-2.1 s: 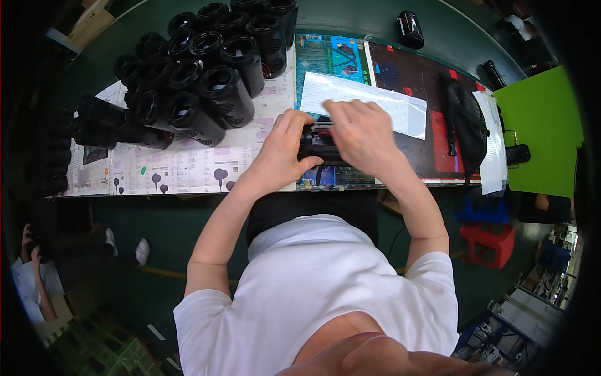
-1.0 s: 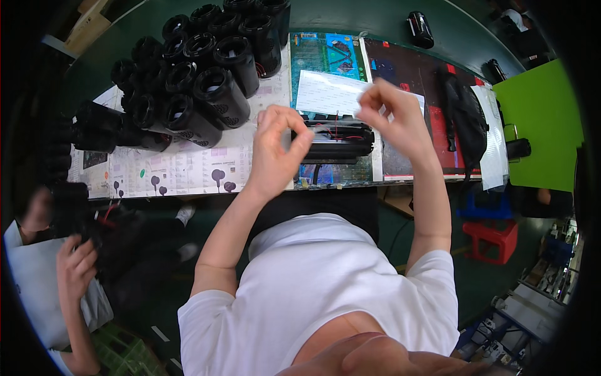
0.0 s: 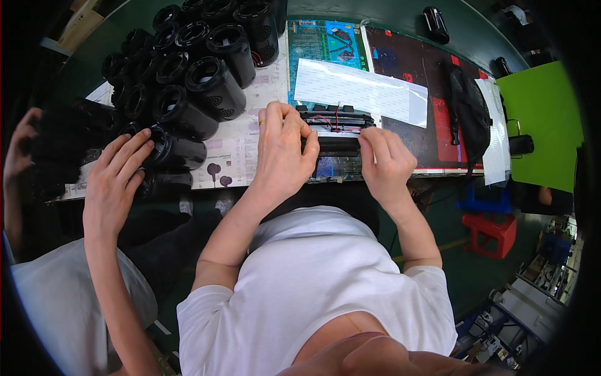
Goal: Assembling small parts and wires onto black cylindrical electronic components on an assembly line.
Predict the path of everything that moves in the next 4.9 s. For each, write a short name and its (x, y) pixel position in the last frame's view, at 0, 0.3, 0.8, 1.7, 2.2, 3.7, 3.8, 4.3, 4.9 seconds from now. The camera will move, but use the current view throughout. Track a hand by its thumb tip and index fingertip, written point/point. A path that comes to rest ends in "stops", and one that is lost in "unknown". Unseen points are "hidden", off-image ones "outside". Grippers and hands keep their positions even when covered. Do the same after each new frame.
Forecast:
black cylindrical housing with wires: (335, 131) (336, 130) (341, 130) (393, 1) (394, 6) (460, 20) stops
black cylindrical housing with wires: (277, 12) (277, 12) (277, 12) (277, 12) (277, 12) (338, 135) stops
thin white adhesive strip: (337, 134) (340, 134) hidden hidden hidden hidden hidden hidden (412, 82)
left hand: (310, 137)/(304, 136) (323, 146)/(319, 136) (330, 148)/(315, 133) (305, 132)/(297, 127) (306, 133)/(299, 128) (330, 119)/(313, 111) (330, 120)/(313, 111) (381, 108)/(382, 89) (384, 111)/(387, 85)
right hand: (363, 141)/(365, 133) (367, 153)/(372, 137) (359, 148)/(368, 138) (409, 2)/outside (405, 1)/outside (368, 129)/(376, 144) (368, 129)/(374, 144) (406, 96)/(404, 84) (431, 70)/(431, 67)

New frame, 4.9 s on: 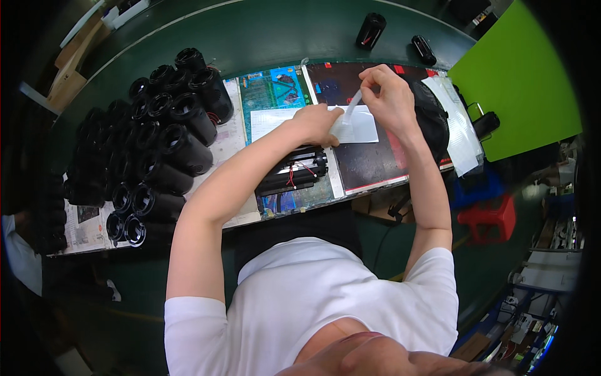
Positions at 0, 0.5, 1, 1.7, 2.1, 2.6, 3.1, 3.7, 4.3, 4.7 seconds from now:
thin white adhesive strip: (352, 105) (292, 118) (294, 154) (295, 153) (290, 152) (288, 154) (284, 147) (300, 182) (294, 165) (295, 168)
left hand: (339, 140)/(338, 114) (281, 134)/(274, 138) (274, 161)/(268, 161) (277, 162)/(270, 161) (276, 173)/(262, 150) (276, 166)/(264, 155) (273, 159)/(267, 159) (278, 188)/(270, 187) (270, 167)/(263, 171) (274, 173)/(266, 174)
right hand: (367, 88)/(367, 86) (312, 111)/(311, 109) (317, 151)/(317, 149) (317, 152)/(320, 152) (321, 149)/(318, 134) (306, 151)/(300, 129) (292, 135)/(290, 126) (326, 178)/(327, 172) (319, 158)/(322, 154) (320, 165)/(321, 160)

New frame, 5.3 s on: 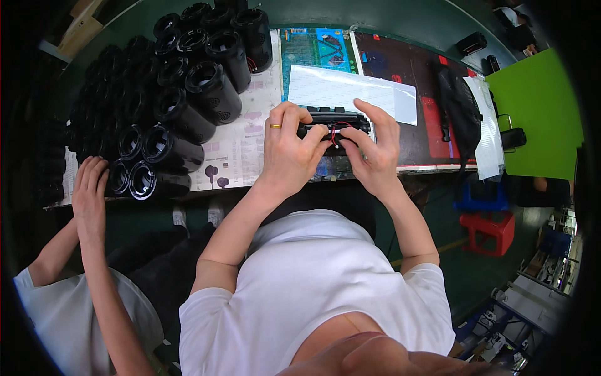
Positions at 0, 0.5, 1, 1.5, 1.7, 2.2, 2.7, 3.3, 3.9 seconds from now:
black cylindrical housing with wires: (332, 131) (327, 128) (354, 14) (427, 16) stops
black cylindrical housing with wires: (214, 92) (214, 92) (209, 85) (254, 101) (325, 123) (327, 132) stops
thin white adhesive strip: (335, 131) hidden hidden hidden hidden hidden hidden hidden (399, 99)
left hand: (324, 145)/(323, 133) (325, 148)/(310, 132) (228, 95)/(218, 70) (263, 118)/(245, 96) (309, 143)/(290, 118) (304, 150)/(299, 121) (335, 94)/(337, 81) (371, 109)/(382, 91) (370, 109)/(382, 91)
right hand: (350, 142)/(350, 133) (355, 150)/(366, 138) (363, 24)/(374, 22) (340, 93)/(336, 72) (347, 136)/(344, 106) (346, 150)/(355, 134) (397, 93)/(395, 80) (392, 90)/(390, 84) (409, 89)/(407, 85)

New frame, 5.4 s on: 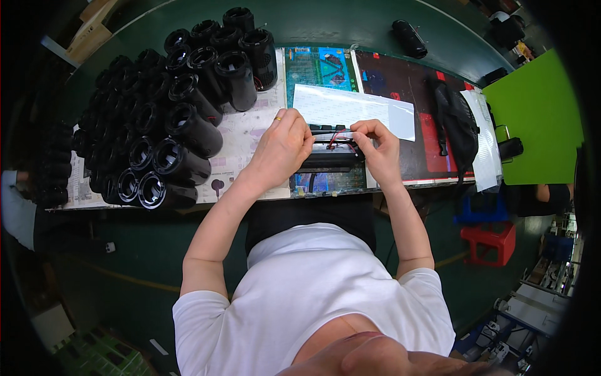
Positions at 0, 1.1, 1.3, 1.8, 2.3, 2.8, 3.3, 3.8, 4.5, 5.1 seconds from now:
black cylindrical housing with wires: (331, 149) (318, 151) (318, 150) (330, 149) (330, 149) (330, 149) (330, 149) (332, 147) (348, 55) (339, 24)
black cylindrical housing with wires: (236, 80) (236, 80) (236, 80) (236, 80) (236, 80) (236, 80) (236, 80) (236, 80) (231, 71) (306, 122)
thin white adhesive strip: (331, 131) (314, 132) (313, 132) (331, 133) (325, 125) (331, 149) (332, 151) (333, 151) hidden hidden
left hand: (309, 141)/(304, 137) (312, 164)/(301, 130) (311, 158)/(301, 130) (307, 138)/(302, 136) (298, 137)/(292, 138) (307, 150)/(300, 150) (308, 153)/(302, 151) (328, 164)/(328, 152) (252, 83)/(246, 60) (297, 135)/(276, 118)
right hand: (356, 135)/(356, 135) (330, 137)/(320, 107) (316, 141)/(310, 110) (357, 134)/(357, 125) (351, 115)/(355, 108) (357, 149)/(361, 148) (360, 155)/(359, 154) (342, 161)/(343, 153) (361, 72)/(374, 65) (336, 142)/(321, 108)

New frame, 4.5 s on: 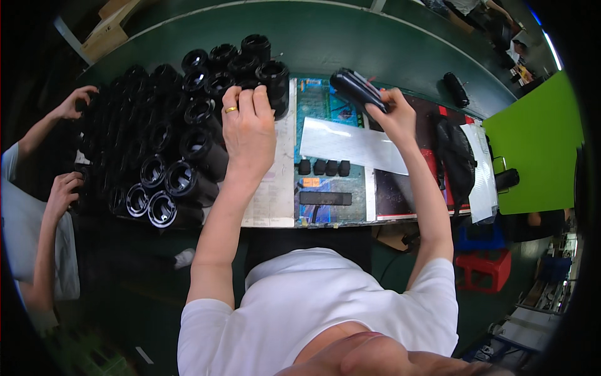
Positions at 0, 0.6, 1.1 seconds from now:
black cylindrical housing with wires: (359, 91) (354, 64) (354, 64)
black cylindrical housing with wires: (248, 98) (316, 156) (331, 182)
left hand: (268, 113)/(264, 90) (308, 169)/(290, 151) (308, 196)/(298, 165)
right hand: (370, 108)/(382, 101) (342, 177)/(330, 143) (350, 198)/(350, 163)

